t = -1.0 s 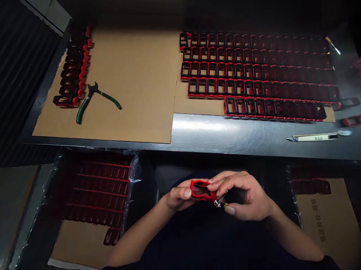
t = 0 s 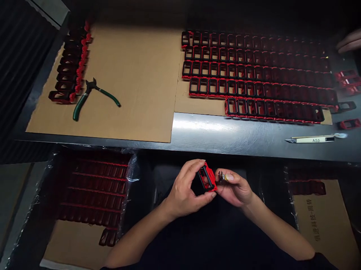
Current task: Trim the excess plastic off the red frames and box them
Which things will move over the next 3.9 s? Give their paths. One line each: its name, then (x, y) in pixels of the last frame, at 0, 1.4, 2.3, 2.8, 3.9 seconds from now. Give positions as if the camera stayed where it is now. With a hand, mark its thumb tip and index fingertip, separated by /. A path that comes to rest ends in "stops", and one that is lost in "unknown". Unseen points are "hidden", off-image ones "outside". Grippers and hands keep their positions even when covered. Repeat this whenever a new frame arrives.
metal nail clipper: (222, 178) (222, 194) (221, 195) (220, 197) (228, 133)
red and black plastic frame: (206, 178) (208, 188) (209, 188) (207, 189) (189, 184)
left hand: (213, 191)/(207, 161) (212, 212)/(206, 171) (212, 211)/(207, 173) (211, 213)/(206, 173) (195, 207)/(185, 171)
right hand: (225, 176)/(217, 180) (217, 205)/(217, 200) (216, 206)/(217, 201) (217, 206)/(215, 203) (227, 138)/(232, 137)

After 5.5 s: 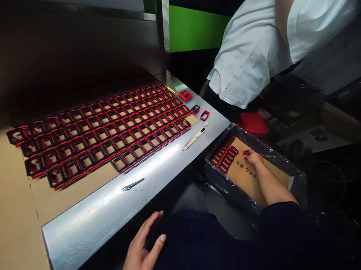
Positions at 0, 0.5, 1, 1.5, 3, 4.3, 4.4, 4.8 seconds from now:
red and black plastic frame: (247, 153) (237, 142) hidden hidden (204, 179) stops
red and black plastic frame: (195, 110) (195, 110) (195, 111) (194, 122) outside outside outside outside
red and black plastic frame: (205, 116) (205, 116) (204, 118) (201, 127) outside outside outside outside
left hand: (161, 235)/(158, 213) (150, 231)/(147, 214) unknown
right hand: (241, 151)/(243, 149) (235, 140)/(234, 138) (198, 114)/(196, 111) (190, 131)/(193, 129) (133, 259)/(124, 256) (131, 268)/outside outside outside

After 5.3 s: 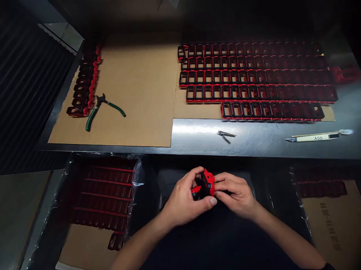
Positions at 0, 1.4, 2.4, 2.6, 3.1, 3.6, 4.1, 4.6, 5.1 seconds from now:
metal nail clipper: (226, 135) (226, 135) (226, 135) (226, 135) (226, 135) (228, 156) (226, 199) (223, 200) (223, 201)
red and black plastic frame: (207, 183) (211, 187) (212, 194) (213, 194) (207, 189) (208, 194) (214, 195) (211, 195) (211, 195)
red and black plastic frame: (196, 191) (200, 194) (197, 199) (198, 197) (195, 192) (194, 197) (199, 197) stops
left hand: (214, 199)/(204, 169) (204, 191)/(205, 171) (217, 216)/(198, 169) (218, 218)/(198, 163) (210, 204)/(207, 171) (214, 212)/(205, 171) (218, 218)/(213, 173) (215, 221)/(208, 173) (215, 221)/(209, 173)
right hand: (214, 190)/(208, 191) (215, 193)/(211, 184) (221, 192)/(210, 185) (221, 194)/(210, 187) (221, 161)/(220, 156) (229, 162)/(227, 154) (226, 209)/(223, 206) (224, 211)/(220, 207) (223, 211)/(220, 208)

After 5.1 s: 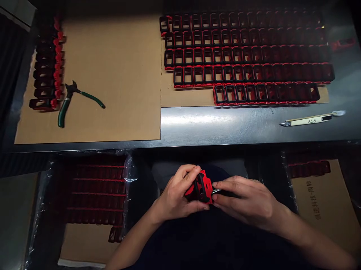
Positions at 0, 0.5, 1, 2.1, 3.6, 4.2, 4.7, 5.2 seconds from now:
metal nail clipper: (217, 192) (217, 191) (215, 193) (219, 127) stops
red and black plastic frame: (204, 187) (205, 187) (205, 186) (194, 182) (201, 190) (201, 191) (201, 192) (198, 190)
red and black plastic frame: (190, 191) (191, 190) (190, 190) (183, 189) (189, 196) hidden hidden (186, 194)
left hand: (210, 212)/(202, 165) (210, 210)/(203, 166) (209, 206)/(202, 164) (205, 205)/(190, 169) (204, 194)/(199, 185) (204, 194)/(201, 185) (205, 195)/(200, 185) (207, 202)/(193, 182)
right hand: (218, 201)/(214, 199) (218, 201)/(214, 198) (223, 200)/(214, 201) (205, 191)/(194, 179) (204, 187)/(196, 192) (204, 187)/(198, 192) (208, 189)/(197, 192) (205, 185)/(195, 191)

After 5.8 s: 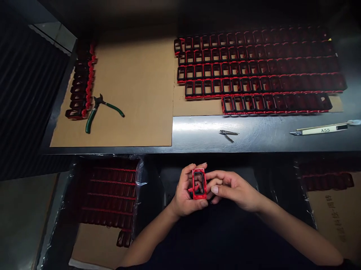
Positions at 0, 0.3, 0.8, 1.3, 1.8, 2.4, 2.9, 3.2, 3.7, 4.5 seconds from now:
red and black plastic frame: (199, 184) (201, 183) (201, 182) (201, 180) (173, 204) (114, 244) (115, 239) stops
red and black plastic frame: (191, 191) (192, 190) (194, 189) (193, 188) (161, 206) (167, 192) (172, 180) (216, 168) (211, 180) (211, 183)
left hand: (206, 207)/(195, 168) (210, 205)/(196, 168) (212, 201)/(195, 165) (211, 197)/(194, 165) (169, 216)/(171, 198) (114, 238)/(111, 238) (158, 164)/(169, 167) (215, 180)/(215, 172) (213, 192)/(212, 191) (209, 193)/(210, 192)
right hand: (210, 189)/(200, 180) (210, 193)/(203, 178) (207, 198)/(203, 176) (205, 194)/(200, 174) (182, 206)/(174, 200) (187, 187)/(189, 180) (184, 191)/(174, 179) (213, 159)/(205, 158) (206, 173)/(203, 164) (217, 192)/(210, 184)

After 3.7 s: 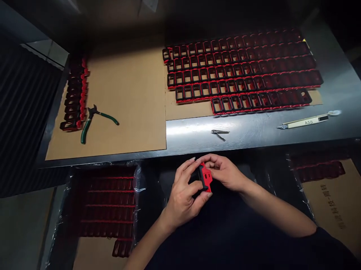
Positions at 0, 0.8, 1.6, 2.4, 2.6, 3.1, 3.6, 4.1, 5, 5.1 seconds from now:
left hand: (208, 190)/(207, 189) (204, 192)/(206, 191) (206, 192)/(200, 174) (211, 191)/(201, 175) (211, 191)/(201, 175) (209, 193)/(201, 175) (205, 192)/(198, 167) (201, 188)/(191, 163) (208, 195)/(191, 167) (210, 197)/(188, 166)
right hand: (200, 172)/(198, 164) (210, 189)/(204, 182) (205, 187)/(200, 190) (208, 189)/(201, 189) (208, 188)/(203, 187) (209, 171)/(206, 192) (212, 170)/(204, 181) (213, 175)/(204, 181) (211, 184)/(203, 178) (212, 181)/(204, 180)

